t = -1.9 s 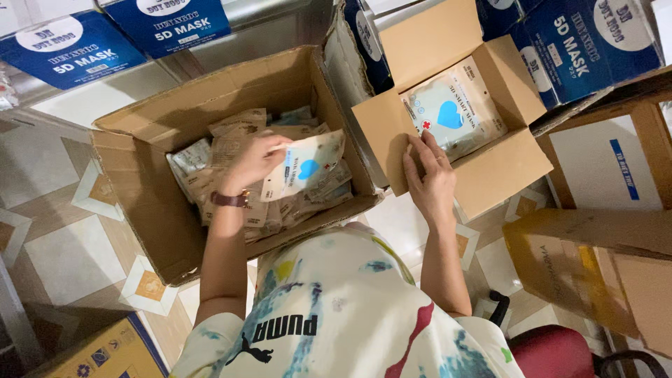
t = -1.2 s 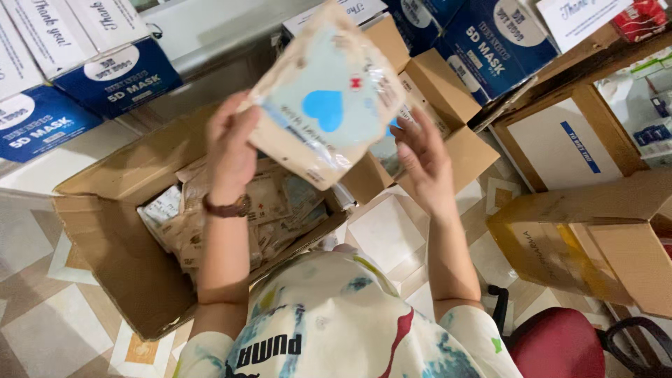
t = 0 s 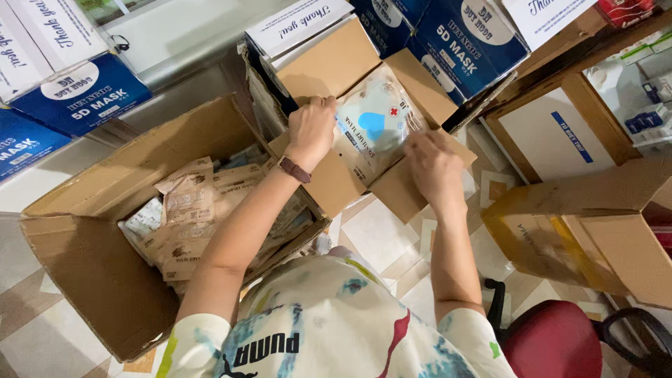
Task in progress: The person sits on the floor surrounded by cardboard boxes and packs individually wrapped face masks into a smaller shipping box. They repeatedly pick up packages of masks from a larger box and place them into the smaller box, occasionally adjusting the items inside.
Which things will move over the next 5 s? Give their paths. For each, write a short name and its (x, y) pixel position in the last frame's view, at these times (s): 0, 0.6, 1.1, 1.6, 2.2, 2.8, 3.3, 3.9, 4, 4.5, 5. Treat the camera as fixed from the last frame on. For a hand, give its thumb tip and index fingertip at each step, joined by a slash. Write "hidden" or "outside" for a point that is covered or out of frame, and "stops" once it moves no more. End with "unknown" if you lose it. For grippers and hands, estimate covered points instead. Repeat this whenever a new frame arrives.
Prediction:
mask packet with blue heart: hidden hidden (275, 193) (275, 193) (292, 218) (212, 171) (246, 174) (370, 118) (386, 105) (383, 124) (377, 131)
left hand: (328, 115)/(327, 107) (344, 124)/(337, 120) (240, 149)/(240, 146) (299, 206)/(300, 198) (290, 207)/(287, 204) (195, 192)/(205, 171) (205, 199)/(217, 170) (324, 148)/(329, 137) (336, 143)/(337, 127) (340, 156)/(327, 151) (370, 191)/(364, 172)
right hand: (408, 148)/(412, 134) (362, 168)/(359, 132) (362, 159)/(359, 124) (323, 210)/(315, 205) (323, 216)/(315, 210) (304, 206)/(308, 176) (305, 201)/(311, 184) (432, 121)/(467, 84) (443, 102)/(467, 68) (420, 128)/(419, 111) (434, 121)/(444, 92)

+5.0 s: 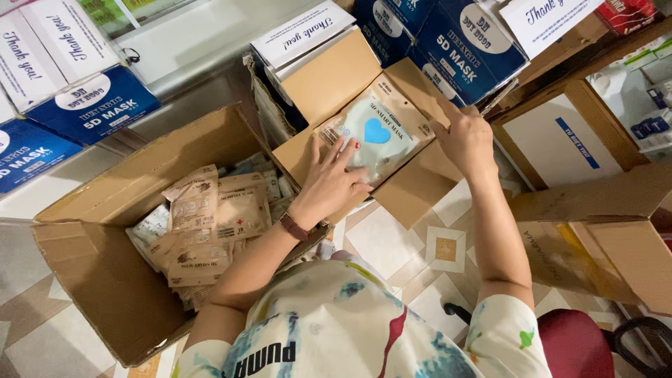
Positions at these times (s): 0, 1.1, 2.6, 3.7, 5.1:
mask packet with blue heart: (376, 132) (382, 118) stops
mask packet with blue heart: hidden hidden (277, 212) (293, 203) (282, 192)
left hand: (369, 190)/(364, 172) (330, 179)/(328, 164) (257, 243)/(237, 211) (298, 231)/(302, 225) (231, 191)/(232, 187)
right hand: (432, 123)/(442, 95) (363, 169)/(370, 142) (308, 197)/(303, 188) (311, 202)/(305, 194) (326, 208)/(325, 196)

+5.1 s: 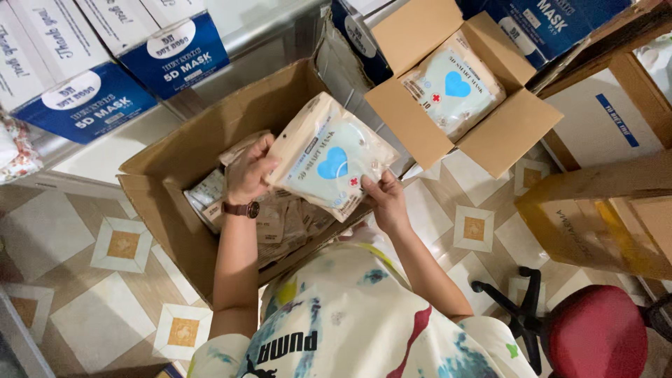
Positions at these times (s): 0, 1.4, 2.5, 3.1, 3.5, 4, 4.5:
mask packet with blue heart: (332, 158) (424, 92) (422, 101) stops
blue and white 5D mask box: (458, 89) (458, 89) (458, 89) (429, 101) (425, 102) (432, 98) (430, 96)
left hand: (275, 159)/(276, 156) (392, 123)/(386, 96) (376, 136)/(366, 109) (344, 133)/(331, 100) (341, 133)/(327, 97) (427, 145)/(414, 98) (417, 146)/(427, 128)
right hand: (366, 180)/(364, 168) (458, 96)/(455, 71) (478, 99)/(484, 73) (519, 100)/(510, 89) (513, 109)/(503, 99) (481, 124)/(484, 102) (566, 117)/(568, 98)

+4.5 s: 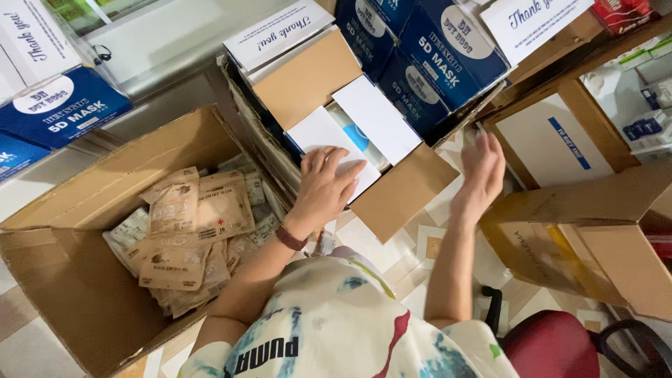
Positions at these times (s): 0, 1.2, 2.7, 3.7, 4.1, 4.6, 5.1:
blue and white 5D mask box: (355, 139) (360, 142) (351, 143) (347, 139) (361, 137) (382, 42) (296, 7)
left hand: (355, 181)/(363, 165) (332, 168)/(331, 155) (340, 197)/(313, 158) (341, 193)/(302, 162) (349, 198)/(313, 162) (357, 128)/(305, 75) (270, 35)/outside
right hand: (491, 154)/(493, 135) (377, 156)/(391, 135) (393, 146)/(409, 126) (392, 136)/(401, 124) (412, 137)/(424, 123) (454, 53)/(473, 29) outside

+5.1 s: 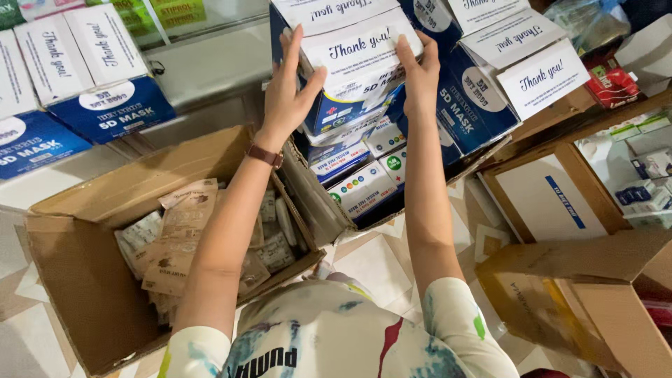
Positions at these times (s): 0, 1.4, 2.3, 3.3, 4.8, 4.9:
blue and white 5D mask box: (349, 53) (332, 88) stops
blue and white 5D mask box: (92, 71) (83, 87) (176, 166) (235, 210) (229, 196) (224, 186)
left hand: (323, 72)/(297, 29) (129, 136)/(100, 131) (204, 238)/(165, 215) (199, 231)/(208, 224) (178, 140)/(176, 144) (183, 138)/(162, 120)
right hand: (402, 43)/(409, 35) (170, 88)/(190, 76) (259, 234)/(281, 180) (265, 245)/(268, 218) (331, 179)/(321, 173) (328, 169)/(317, 162)

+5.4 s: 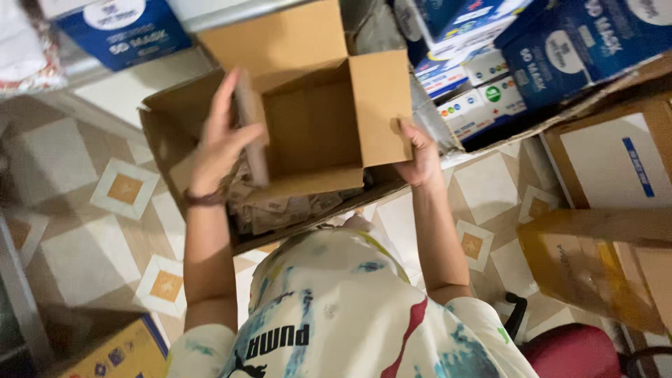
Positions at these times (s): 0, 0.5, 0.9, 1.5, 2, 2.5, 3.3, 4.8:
blue and white 5D mask box: (310, 118) (360, 130) (493, 112) (488, 115) (464, 134) (446, 112) (449, 106) (444, 102)
left hand: (256, 132)/(232, 77) (229, 145)/(200, 88) (350, 129)/(356, 76) (357, 131)/(358, 76) (355, 151)/(361, 99) (385, 63)/(374, 54) (399, 48)/(382, 54) (376, 81)/(379, 65)
right hand: (405, 124)/(391, 115) (488, 146)/(475, 130) (657, 130)/(637, 103) (649, 93)/(635, 76) (597, 99)/(580, 84) (573, 108)/(554, 87) (570, 100)/(566, 87) (451, 177)/(470, 158)

